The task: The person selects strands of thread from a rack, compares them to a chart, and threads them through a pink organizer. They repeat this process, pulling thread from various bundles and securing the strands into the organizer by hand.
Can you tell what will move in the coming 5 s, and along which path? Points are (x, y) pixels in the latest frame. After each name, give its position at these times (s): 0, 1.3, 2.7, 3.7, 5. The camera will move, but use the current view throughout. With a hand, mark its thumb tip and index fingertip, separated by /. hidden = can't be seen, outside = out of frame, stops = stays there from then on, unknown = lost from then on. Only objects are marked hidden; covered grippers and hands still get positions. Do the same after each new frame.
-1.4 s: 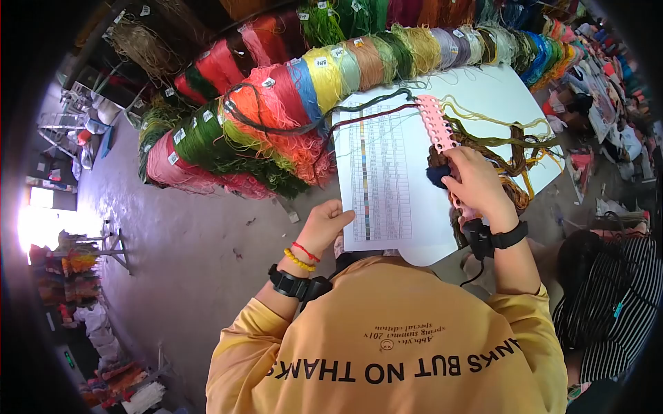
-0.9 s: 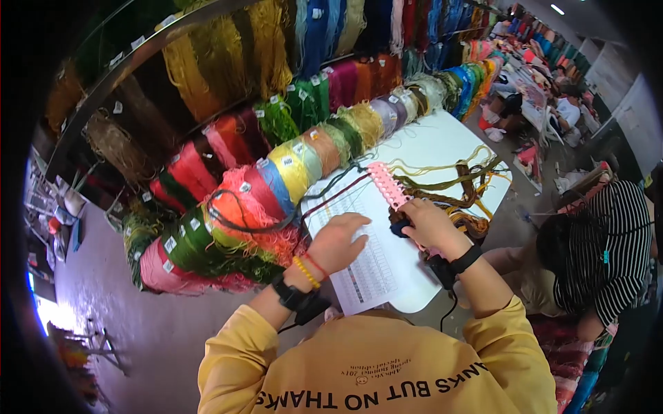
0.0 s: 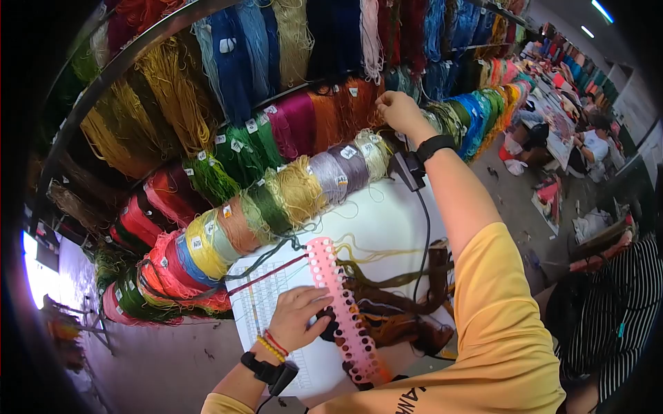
pink thread organizer: (343, 309) (334, 289) (332, 289) (332, 291) outside
red-orange thread strand: hidden hidden hidden (371, 89) outside
left hand: (327, 319)/(330, 301) (326, 314)/(329, 296) (324, 315)/(329, 295) (324, 314)/(328, 296) outside
right hand: (379, 105)/(379, 104) (369, 91)/(368, 92) stops

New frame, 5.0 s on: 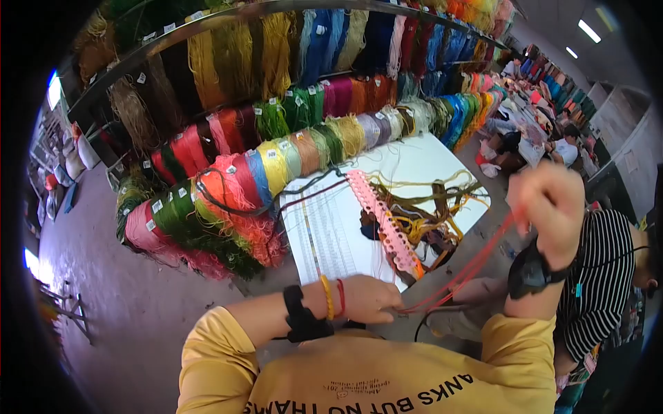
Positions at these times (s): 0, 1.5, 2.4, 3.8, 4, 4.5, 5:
red-orange thread strand: (468, 267) (408, 200) (409, 199) (328, 194) (286, 199) (321, 200) (321, 200)
left hand: (389, 303)/(396, 295) (368, 184)/(363, 192) (355, 187)/(357, 190) (287, 180)/(291, 191) (200, 195)/(203, 206) (301, 277)/(304, 276) (312, 276)/(317, 270)
right hand: (519, 201)/(510, 206) (422, 156)/(419, 136) (366, 180)/(367, 180) (364, 201)/(367, 181) (363, 202)/(366, 181) (366, 202)/(366, 190) (367, 272)/(356, 261)

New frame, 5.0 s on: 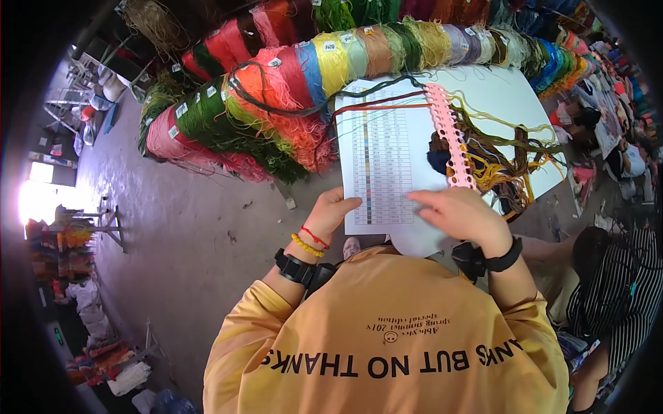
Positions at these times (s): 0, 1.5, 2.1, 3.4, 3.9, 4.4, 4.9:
printed color chart sheet: (382, 164) (387, 156) (381, 155) stops
orange thread strand: hidden hidden hidden hidden (481, 4) outside outside
right hand: (426, 213)/(416, 195) (460, 6)/(460, 8) outside/(449, 0) (469, 3)/(470, 5) (483, 4)/(485, 2) outside (401, 22)/(395, 21)

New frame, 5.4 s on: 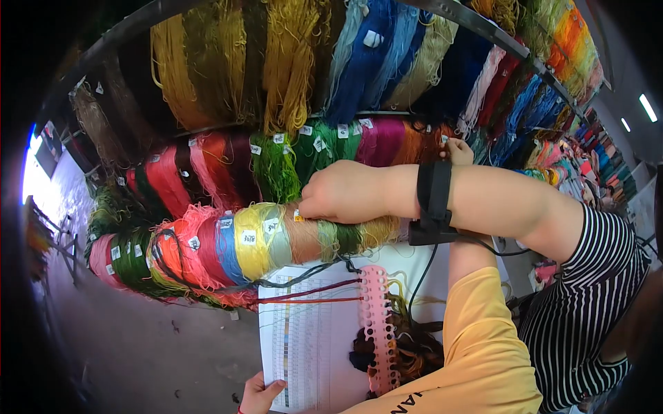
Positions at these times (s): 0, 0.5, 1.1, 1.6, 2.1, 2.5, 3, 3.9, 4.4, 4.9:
printed color chart sheet: (302, 344) (304, 342) (304, 344) (302, 344) (307, 363) (303, 359) (306, 383) stops
orange thread strand: (444, 148) (444, 148) (437, 153) (442, 166) (451, 197) (528, 208) hidden (476, 381) (376, 362) (429, 401)
left hand: (283, 384)/(284, 375) (282, 384)/(285, 373) (282, 384)/(284, 372) (281, 383)/(284, 377) (272, 381)/(276, 378) (263, 372)/(269, 371) (237, 363)/(231, 351) outside outside (338, 390)/(339, 387)
right hand: (318, 215)/(318, 213) (318, 216)/(312, 211) (327, 208)/(325, 205) (438, 171)/(440, 167) (449, 229)/(451, 226) (563, 226)/(553, 212) unknown

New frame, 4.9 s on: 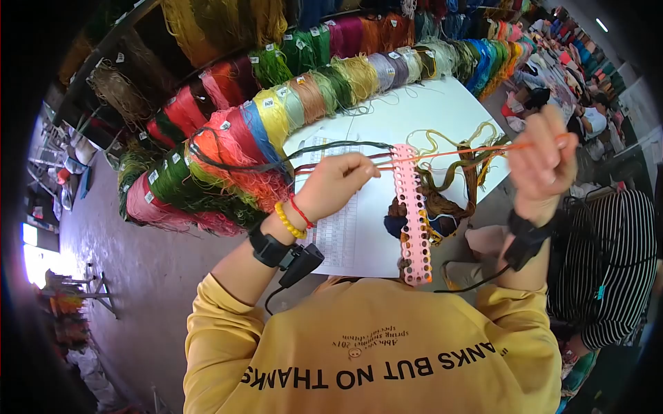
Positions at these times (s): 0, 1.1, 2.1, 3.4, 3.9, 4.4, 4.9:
pink thread organizer: (412, 214) (406, 220) (404, 222) (433, 169) (430, 167) stops
printed color chart sheet: (337, 209) (337, 209) (337, 209) (337, 209) (337, 209) (353, 195) (353, 196)
orange thread strand: (451, 153) (402, 171) (394, 178) (348, 158) stops
left hand: (371, 171)/(372, 176) (401, 175)/(404, 174) (387, 177)/(384, 176) (197, 192)/(191, 188) (323, 224)/(320, 222) (324, 229)/(323, 229) (335, 240)/(337, 241)
right hand: (564, 128)/(553, 138) (411, 170)/(413, 172) (409, 177)/(410, 173) (414, 151)/(419, 122) (420, 146)/(416, 128) (553, 89)/(547, 95) (434, 195)/(429, 189)

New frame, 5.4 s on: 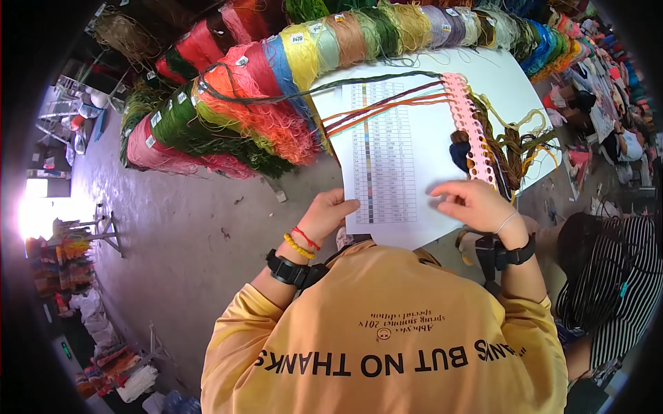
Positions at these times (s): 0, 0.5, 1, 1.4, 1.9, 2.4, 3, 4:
pink thread organizer: (472, 136) (472, 136) (472, 136) (472, 136) (477, 138) (473, 124) (470, 119) (462, 118)
printed color chart sheet: (384, 158) (384, 159) (384, 158) (388, 159) (377, 135) stops
left hand: (358, 203)/(364, 199) (358, 202)/(365, 199) (359, 203)/(364, 200) (350, 168)/(346, 164) (483, 165)/(484, 131) (486, 160)/(484, 126) (486, 159)/(482, 125) (484, 160)/(477, 125)
right hand: (441, 209)/(436, 195) (424, 226)/(408, 202) (430, 224)/(416, 201) (599, 140)/(592, 134) (532, 31)/(530, 34) (520, 4)/(521, 1) outside (527, 5)/(526, 6)

